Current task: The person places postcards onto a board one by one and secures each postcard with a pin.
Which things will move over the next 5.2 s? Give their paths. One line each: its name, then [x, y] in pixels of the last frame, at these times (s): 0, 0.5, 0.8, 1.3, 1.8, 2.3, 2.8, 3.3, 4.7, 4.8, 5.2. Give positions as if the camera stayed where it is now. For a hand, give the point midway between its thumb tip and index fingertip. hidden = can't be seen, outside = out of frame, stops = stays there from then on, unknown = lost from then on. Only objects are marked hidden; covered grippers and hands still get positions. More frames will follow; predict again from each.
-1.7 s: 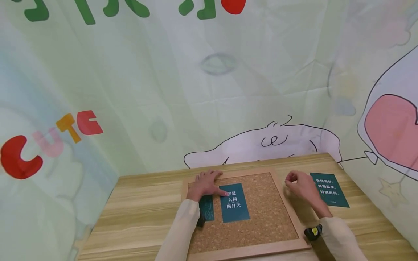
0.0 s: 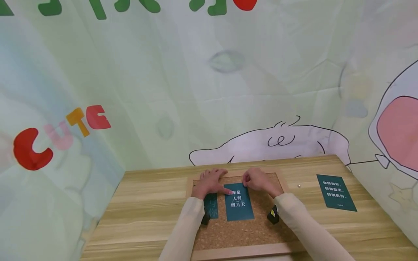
left hand: [222, 180] [222, 180] [222, 180] [222, 180] [222, 180] [222, 180] [221, 180] [222, 180] [181, 197] [181, 200] [182, 201]

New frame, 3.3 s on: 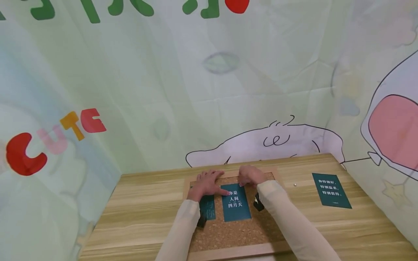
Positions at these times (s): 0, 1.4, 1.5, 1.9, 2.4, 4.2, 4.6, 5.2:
left hand: [219, 181] [178, 198] [178, 201] stops
right hand: [232, 182] [232, 183] [232, 183] [232, 183] [233, 181] [320, 183] unknown

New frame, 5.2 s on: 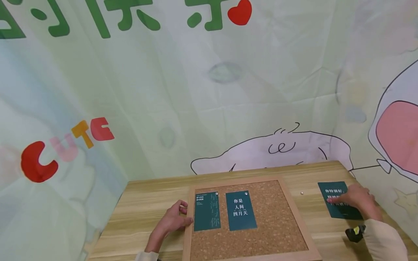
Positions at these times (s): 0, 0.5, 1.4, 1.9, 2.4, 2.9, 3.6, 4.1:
teal postcard with three lines of white text: [339, 200] [339, 199] [319, 186] [290, 189] [277, 197] [272, 201] stops
right hand: [331, 196] [327, 190] [308, 178] [279, 182] [265, 190] [260, 193] [260, 197] [260, 199]

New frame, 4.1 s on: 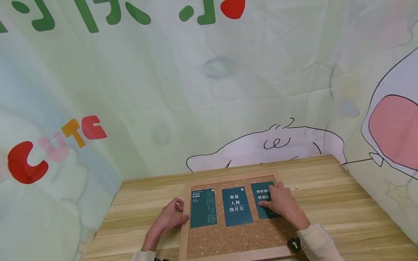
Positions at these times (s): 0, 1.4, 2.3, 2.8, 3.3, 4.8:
left hand: [180, 208] [181, 202] [239, 181] [246, 181] [245, 182] unknown
right hand: [256, 195] [256, 195] [254, 194] [255, 194] [255, 194] [287, 185]

